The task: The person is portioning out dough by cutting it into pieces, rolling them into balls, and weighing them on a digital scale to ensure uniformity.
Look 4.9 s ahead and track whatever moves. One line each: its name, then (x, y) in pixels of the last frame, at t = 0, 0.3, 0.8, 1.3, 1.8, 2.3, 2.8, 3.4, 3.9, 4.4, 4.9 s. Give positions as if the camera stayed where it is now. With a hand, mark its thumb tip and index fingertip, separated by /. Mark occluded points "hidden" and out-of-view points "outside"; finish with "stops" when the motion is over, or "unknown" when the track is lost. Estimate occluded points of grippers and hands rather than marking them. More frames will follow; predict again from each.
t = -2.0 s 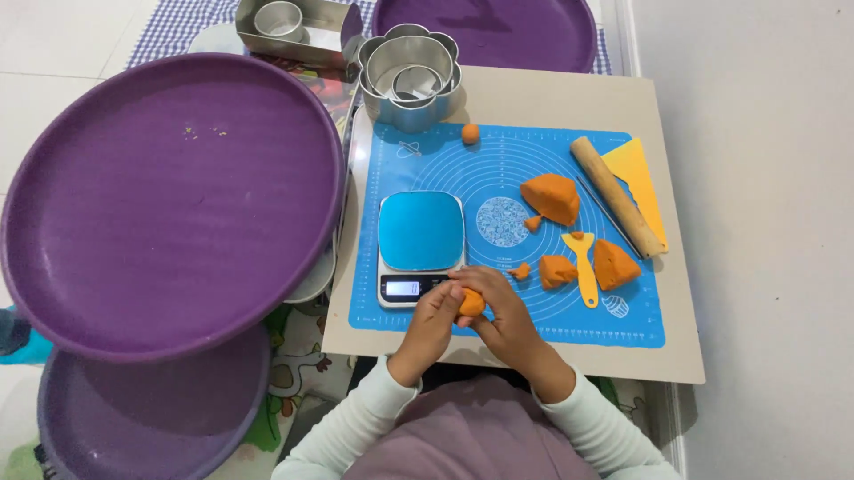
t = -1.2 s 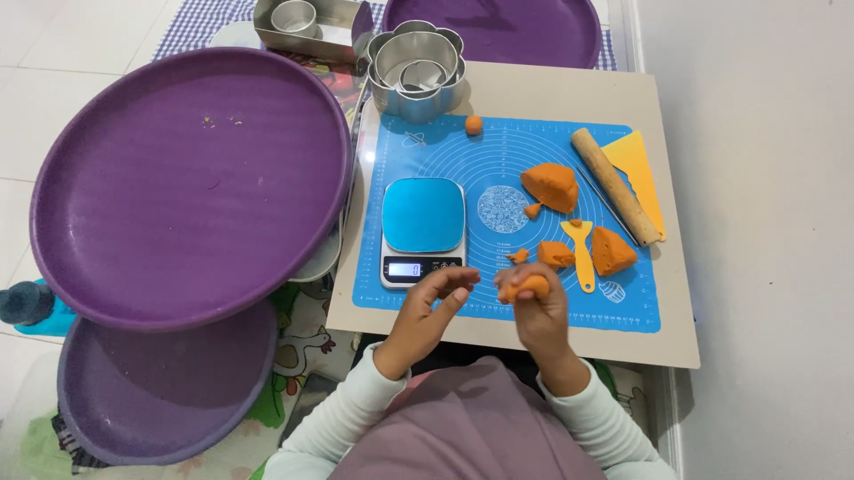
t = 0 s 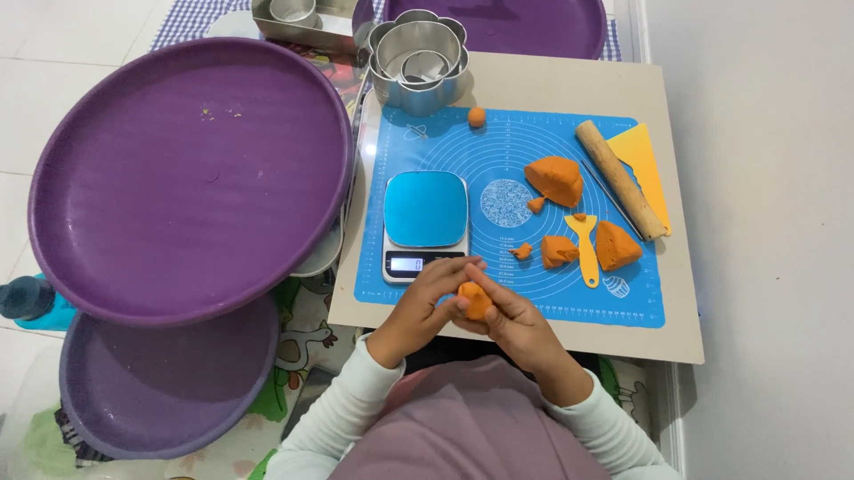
orange dough ball: (472, 300) (481, 300) (420, 200) (419, 210) stops
small orange dough piece: (536, 204) (536, 204) (536, 204) (536, 204) (536, 204) (536, 204) (537, 205) (456, 275) (345, 242) (366, 232) (410, 244)
left hand: (470, 300)/(486, 266) (483, 299)/(490, 283) (412, 209)/(426, 183) (412, 225)/(416, 192) (351, 222)/(334, 183) (402, 238)/(397, 201) (423, 243)/(425, 212) (475, 285)/(466, 270) (330, 231)/(350, 232) (362, 239)/(370, 217) (411, 245)/(412, 240)
right hand: (486, 306)/(470, 265) (480, 304)/(472, 283) (517, 265)/(512, 223) (536, 268)/(536, 233) (614, 259)/(609, 235) (505, 259)/(511, 238) (542, 210)/(544, 205) (462, 271)/(461, 272) (437, 209)/(429, 206) (449, 206)/(448, 207) (440, 254)/(438, 229)

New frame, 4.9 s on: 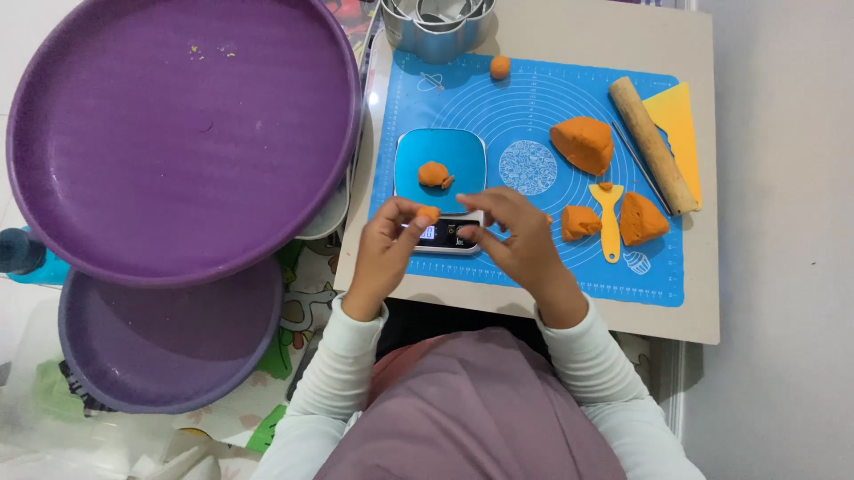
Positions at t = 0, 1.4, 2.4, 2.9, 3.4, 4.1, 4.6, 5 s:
orange dough ball: (434, 175) (516, 259) (520, 259) (505, 250) (559, 239) (525, 260) (486, 255) (501, 265)
small orange dough piece: (427, 215) (569, 170) stops
left hand: (427, 215)/(428, 209) (511, 301)/(531, 253) (518, 273)/(529, 231) (492, 260)/(467, 210) (493, 266)/(495, 217) (460, 241)/(473, 219) (489, 265)/(496, 236) (523, 285)/(508, 235)
right hand: (459, 226)/(458, 200) (504, 260)/(492, 234) (519, 259)/(504, 226) (496, 270)/(496, 215) (581, 224)/(553, 232) (537, 246)/(526, 248) (489, 266)/(497, 221) (514, 270)/(485, 246)

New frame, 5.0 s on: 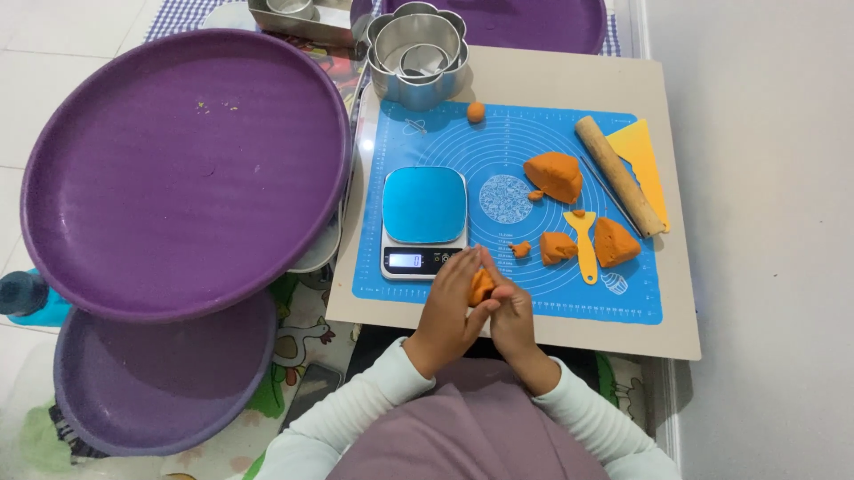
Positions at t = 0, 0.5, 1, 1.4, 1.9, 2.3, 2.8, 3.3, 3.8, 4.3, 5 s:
orange dough ball: (482, 287) (423, 273) (414, 273) (408, 276) (400, 268) (417, 289) (443, 278) (486, 139) (472, 139) stops
left hand: (500, 302)/(486, 257) (405, 253)/(433, 268) (409, 252)/(429, 252) (398, 245)/(416, 272) (422, 264)/(419, 246) (418, 267)/(429, 279) (432, 257)/(454, 259) (402, 219)/(399, 197) (399, 225)/(392, 201) (396, 230)/(397, 208) (400, 242)/(407, 225)
right hand: (493, 290)/(466, 269) (471, 321)/(461, 251) (473, 292)/(462, 263) (477, 286)/(464, 267) (477, 284)/(465, 264) (478, 284)/(466, 266) (440, 292)/(442, 264) (473, 145)/(483, 122) (464, 150)/(467, 128) (504, 262)/(507, 247) (531, 198)/(527, 200)

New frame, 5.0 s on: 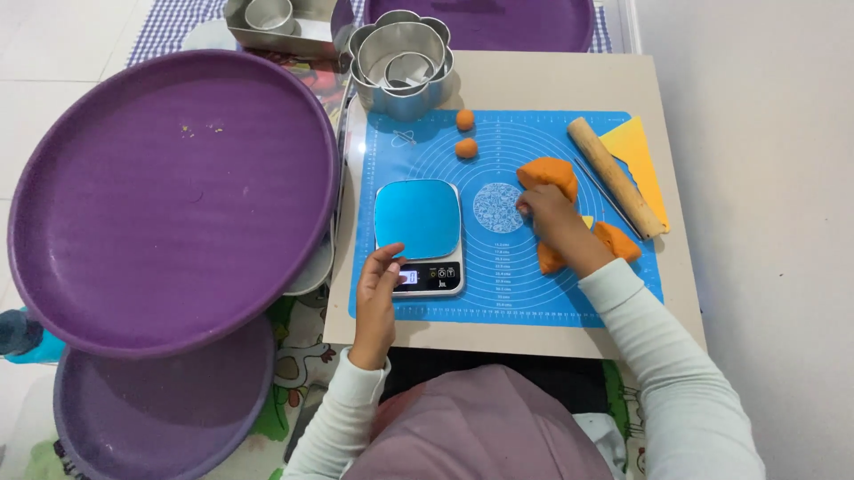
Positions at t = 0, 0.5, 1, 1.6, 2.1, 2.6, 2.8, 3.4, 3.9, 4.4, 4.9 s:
medium orange dough chunk: (550, 260) (555, 256) (562, 258) (532, 326) (534, 266) (536, 274) stops
orange dough portion: hidden hidden hidden hidden (618, 281) (598, 296) (598, 290) (569, 296) (541, 298) (452, 248) (419, 222)
left hand: (393, 267)/(399, 248) (405, 268)/(412, 250) (426, 276)/(436, 261) (552, 328)/(540, 331) (546, 271)/(530, 274) (536, 273)/(527, 226) (533, 282)/(533, 245) (500, 287)/(512, 270) (520, 317)/(525, 280) (459, 254)/(457, 239) (430, 231)/(421, 197)
right hand: (526, 208)/(523, 210) (550, 271)/(564, 244) (577, 256)/(571, 243) (542, 306)/(530, 306) (669, 283)/(626, 267) (600, 295)/(594, 282) (598, 284)/(594, 282) (561, 289)/(556, 271) (574, 306)/(539, 273) (528, 322)/(526, 260) (540, 314)/(531, 264)

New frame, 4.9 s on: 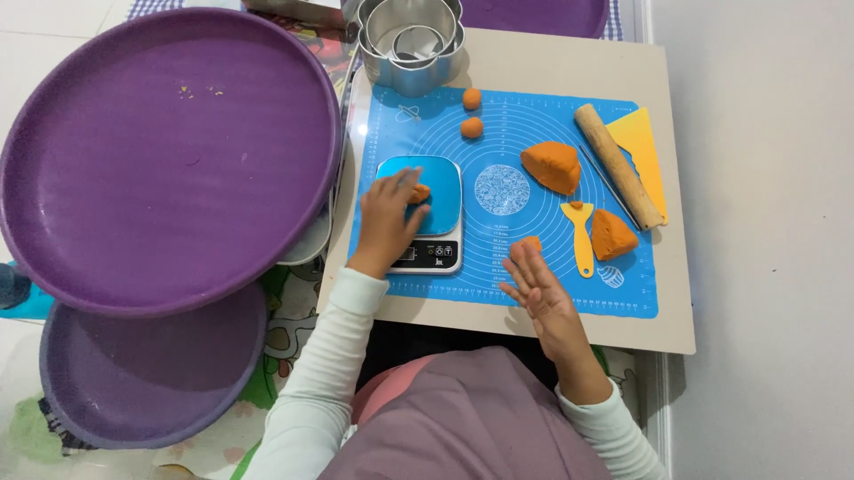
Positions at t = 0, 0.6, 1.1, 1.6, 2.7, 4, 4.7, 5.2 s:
left hand: (429, 205)/(421, 170) (347, 209)/(341, 187) (403, 230)/(401, 206) (540, 269)/(550, 254) (510, 301)/(517, 288) (405, 213)/(401, 197) (395, 203)/(386, 181) (419, 204)/(416, 185)
right hand: (534, 291)/(528, 243) (615, 275)/(601, 248) (524, 270)/(539, 258) (531, 264)/(537, 265) (509, 297)/(517, 298) (552, 274)/(568, 264) (547, 265)/(552, 264) (549, 251)/(553, 248)

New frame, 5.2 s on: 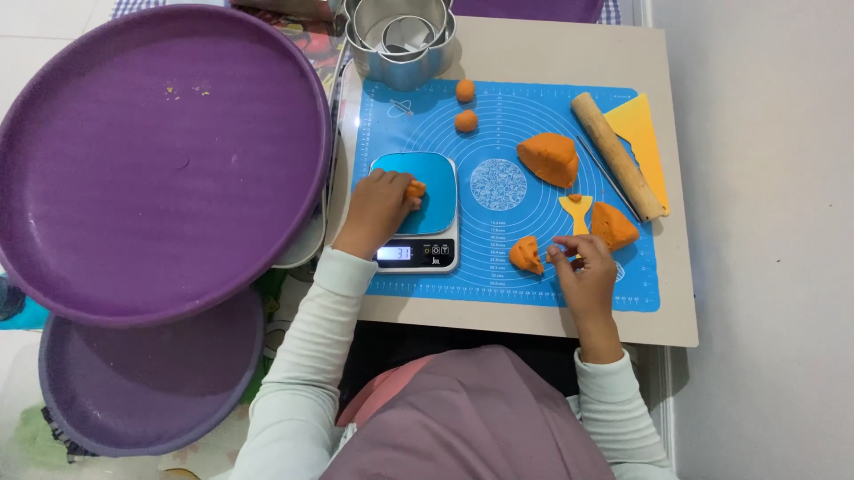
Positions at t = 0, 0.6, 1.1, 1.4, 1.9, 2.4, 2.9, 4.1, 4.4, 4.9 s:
orange dough portion: (415, 191) (499, 269) (496, 282) (518, 291) (489, 305) (500, 295) (485, 279) (478, 316) (475, 304) (473, 298)
left hand: (417, 200)/(413, 180) (477, 263)/(499, 278) (487, 291)/(517, 278) (513, 326)/(529, 287) (509, 318)/(512, 309) (484, 298)/(517, 277) (482, 311)/(477, 241) (491, 323)/(501, 318) (486, 307)/(505, 298) (482, 294)/(499, 296)
right hand: (550, 244)/(554, 241) (496, 285)/(486, 243) (481, 328)/(486, 258) (532, 310)/(506, 290) (509, 337)/(487, 270) (491, 312)/(485, 284) (483, 328)/(476, 246) (491, 346)/(469, 277) (465, 329)/(470, 259) (476, 282)/(471, 263)

